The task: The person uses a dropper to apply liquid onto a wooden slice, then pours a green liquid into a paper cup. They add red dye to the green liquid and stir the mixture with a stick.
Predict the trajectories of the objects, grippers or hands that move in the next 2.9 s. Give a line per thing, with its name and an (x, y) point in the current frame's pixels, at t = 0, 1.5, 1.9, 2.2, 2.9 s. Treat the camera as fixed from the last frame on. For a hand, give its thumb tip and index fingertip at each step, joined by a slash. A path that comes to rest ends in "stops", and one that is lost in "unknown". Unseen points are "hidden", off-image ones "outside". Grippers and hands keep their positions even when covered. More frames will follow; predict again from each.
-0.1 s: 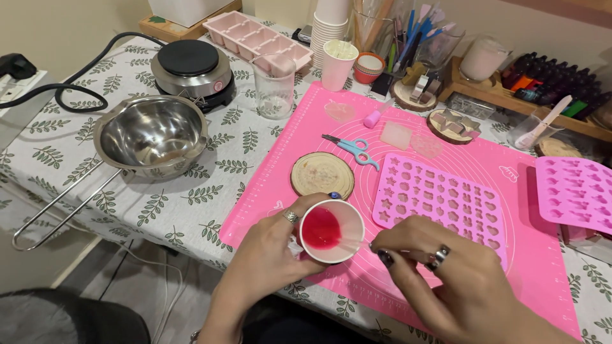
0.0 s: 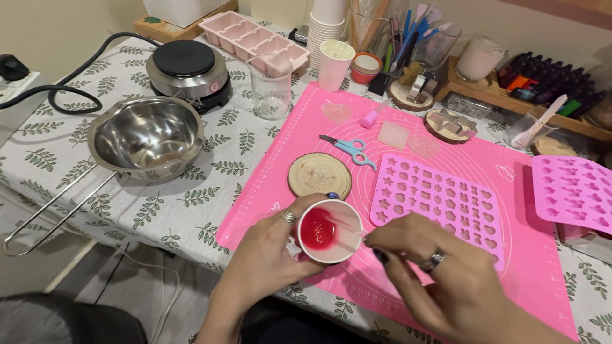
clear stirring stick: (348, 228) (353, 228) (344, 240) (346, 234) (349, 248)
right hand: (389, 256)/(373, 242) (394, 258)/(378, 245) (390, 263)/(374, 251) (391, 260)/(375, 246) (396, 273)/(380, 259)

